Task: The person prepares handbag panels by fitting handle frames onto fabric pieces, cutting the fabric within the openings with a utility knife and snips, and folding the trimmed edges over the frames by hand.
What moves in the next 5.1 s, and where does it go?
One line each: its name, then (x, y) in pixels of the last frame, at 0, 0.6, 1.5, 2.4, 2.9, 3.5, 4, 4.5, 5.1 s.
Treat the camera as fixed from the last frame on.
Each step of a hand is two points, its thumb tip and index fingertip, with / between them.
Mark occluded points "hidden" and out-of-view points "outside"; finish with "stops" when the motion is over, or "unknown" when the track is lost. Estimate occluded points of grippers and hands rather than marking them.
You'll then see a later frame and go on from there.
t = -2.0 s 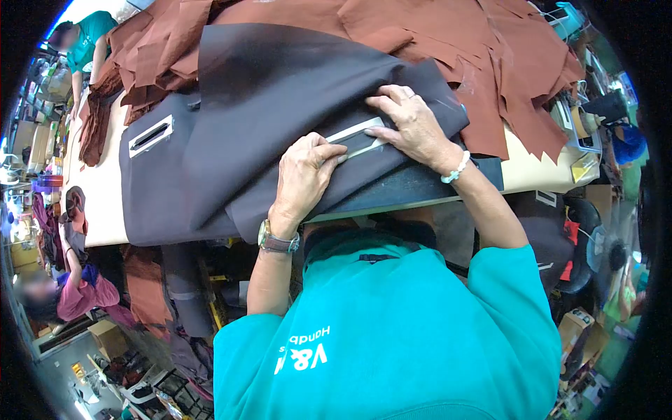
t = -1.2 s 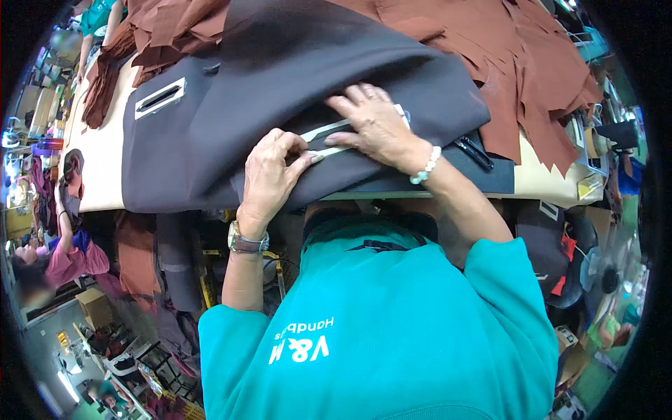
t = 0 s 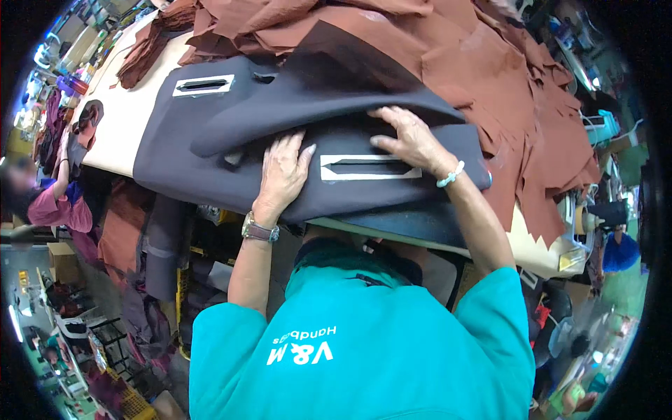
dark grey fabric panel with handle frame: (341, 131) (259, 165) (189, 170) (211, 134) (209, 133) (212, 134) (225, 141) stops
dark metal hammer: hidden hidden hidden hidden hidden (296, 95) (170, 176) (257, 106) (268, 114)
left hand: (311, 150)/(300, 131) (169, 239)/(169, 238) (129, 87)/(128, 76) (158, 74)/(157, 67) (202, 87)/(208, 72) (208, 85)/(211, 71) (236, 92)/(222, 71) (227, 86)/(224, 71) (219, 84)/(216, 69)
right hand: (377, 138)/(375, 113) (282, 240)/(282, 228) (267, 89)/(265, 70) (273, 74)/(282, 56) (277, 76)/(284, 55) (337, 57)/(316, 28) (200, 121)/(178, 87) (293, 76)/(290, 50) (525, 313)/(527, 325)

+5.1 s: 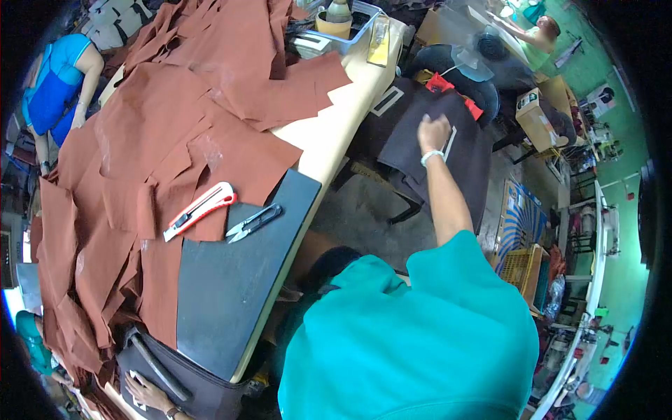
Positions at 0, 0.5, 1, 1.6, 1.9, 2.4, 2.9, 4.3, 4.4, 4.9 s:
dark grey fabric panel with handle frame: (436, 152) (434, 146) (141, 287) (216, 328) (214, 327) (220, 329) (182, 343) (217, 343) (216, 340) (230, 311)
left hand: (137, 376)/(125, 372) (137, 375)/(125, 374) (162, 357)/(173, 319) (199, 324)/(181, 308) (187, 317)/(189, 304) (190, 319)/(188, 314) (156, 377)/(161, 375) (205, 329)/(173, 330) (207, 328)/(174, 330) (240, 313)/(196, 321)
right hand: (424, 117)/(441, 116) (436, 110)/(450, 111) (250, 364)/(229, 358) (181, 298)/(168, 279) (190, 311)/(176, 282) (196, 305)/(177, 282) (143, 245)/(142, 245) (246, 347)/(216, 332) (251, 326)/(219, 306) (288, 229)/(279, 205)

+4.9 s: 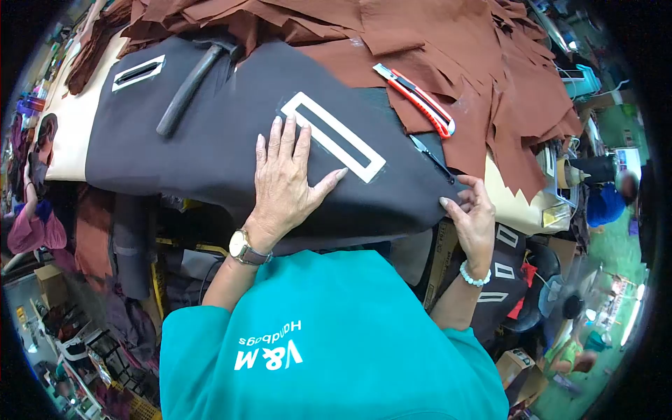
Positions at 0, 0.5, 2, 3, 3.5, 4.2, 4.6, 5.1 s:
dark grey fabric panel with handle frame: (310, 157) (297, 152) (297, 152) (297, 152) (297, 152) (297, 152) (297, 152) (303, 157)
red and white utility knife: (416, 100) (408, 91) (321, 120) (333, 128) (366, 149) (392, 169) (409, 172) (428, 87)
left hand: (336, 175)/(304, 124) (342, 164)/(297, 121) (344, 170)/(296, 122) (346, 169)/(298, 121) (344, 170)/(299, 120) (345, 170)/(300, 122) (340, 169)/(293, 114) (209, 144)/(198, 133)
right hand: (443, 202)/(457, 186) (427, 112)/(435, 95) (357, 148)/(340, 113) (372, 150)/(352, 122) (403, 180)/(381, 145) (423, 207)/(406, 171) (424, 198)/(421, 161) (443, 99)/(455, 95)

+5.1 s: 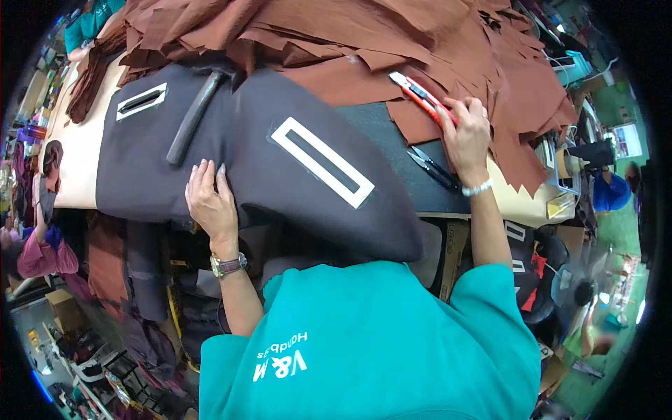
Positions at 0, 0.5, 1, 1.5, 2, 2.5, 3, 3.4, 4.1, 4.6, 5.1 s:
dark grey fabric panel with handle frame: (310, 173) (319, 201) (316, 197) (312, 203) (310, 192) (314, 194) (315, 195) (314, 194) (308, 145) (317, 149) (327, 149)
black thread snips: (434, 169) (426, 157) (359, 161) (329, 194) (336, 183) (334, 183) (336, 185) (336, 186) (342, 169) (349, 167) (396, 174)
left hand: (220, 169)/(207, 159) (266, 177)/(262, 180) (286, 156)/(279, 161) (274, 137)/(286, 140) (286, 151)/(287, 146) (297, 159)/(300, 147) (299, 162)/(301, 150) (304, 162)/(307, 152) (312, 136)/(309, 126) (323, 144)/(324, 136) (329, 132)/(331, 122)
right hand: (440, 108)/(451, 102) (425, 152)/(425, 148) (366, 165)/(361, 149) (337, 193)/(327, 185) (337, 168)/(334, 173) (335, 165)/(336, 173) (337, 168)/(337, 174) (332, 173)/(339, 176) (352, 158)/(347, 171) (357, 156)/(358, 164) (361, 180)/(376, 148)

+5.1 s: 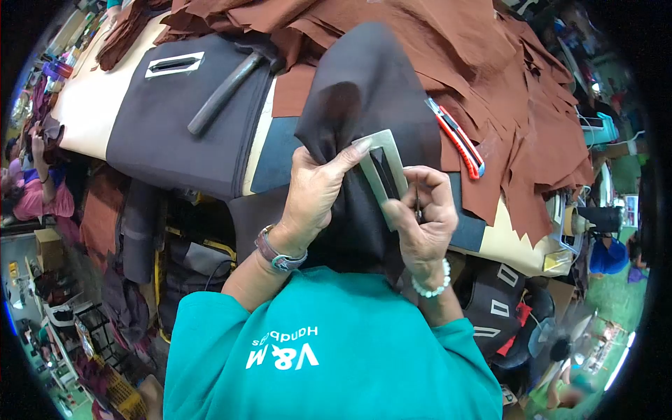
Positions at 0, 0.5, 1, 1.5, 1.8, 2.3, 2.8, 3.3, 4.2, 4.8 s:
dark grey fabric panel with handle frame: (352, 157) (356, 177) (358, 178) (306, 172) (208, 120) (122, 167) (302, 119) (308, 125) (313, 127) (324, 125)
black thread snips: (418, 202) (403, 190) (458, 129) (406, 178) (482, 166) (420, 178) (411, 191) (423, 174) (417, 181) (425, 186)
left hand: (362, 145)/(365, 135) (380, 162)/(384, 138) (366, 134)/(369, 117) (346, 177)/(403, 98) (149, 34)/(149, 22) (152, 92)/(141, 101) (392, 110)/(397, 107) (407, 124)/(413, 124) (406, 130)/(407, 124) (418, 147)/(422, 147)
right hand: (382, 199)/(403, 171) (397, 179)/(404, 165) (435, 130)/(430, 114) (392, 176)/(391, 161) (446, 147)/(446, 131) (421, 171)/(408, 158) (425, 168)/(412, 166) (432, 162)/(430, 161) (427, 177)/(424, 178) (433, 173)/(438, 172)

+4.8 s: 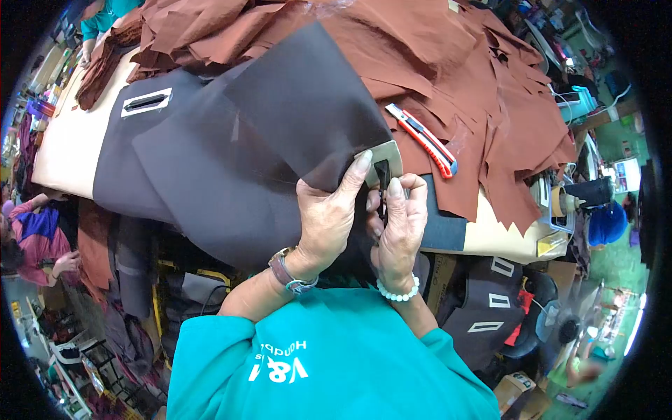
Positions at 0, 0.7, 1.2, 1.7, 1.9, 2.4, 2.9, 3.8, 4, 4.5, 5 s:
dark grey fabric panel with handle frame: (273, 152) (210, 183) (239, 181) (232, 185) (230, 187) (232, 178) (268, 194) (273, 186) (272, 188) (254, 190) (241, 192)
black thread snips: (383, 195) (405, 184) hidden hidden hidden hidden (413, 196) stops
left hand: (368, 158)/(374, 158) (176, 158)/(173, 139) (317, 163)/(325, 154) (312, 166)/(305, 156) (314, 161)/(321, 147) (281, 140)/(284, 127) (349, 194)/(355, 180) (332, 186)/(339, 180) (332, 186)/(339, 181) (287, 168)/(285, 162) (272, 162)/(267, 146)
right hand: (392, 181)/(399, 179) (400, 183)/(409, 171) (337, 188)/(330, 169) (334, 161)/(343, 156) (348, 135)/(355, 124) (362, 206)/(369, 167) (369, 197)/(367, 164) (383, 199)/(390, 179) (372, 193)/(379, 167) (349, 184)/(363, 146) (310, 166)/(323, 123)

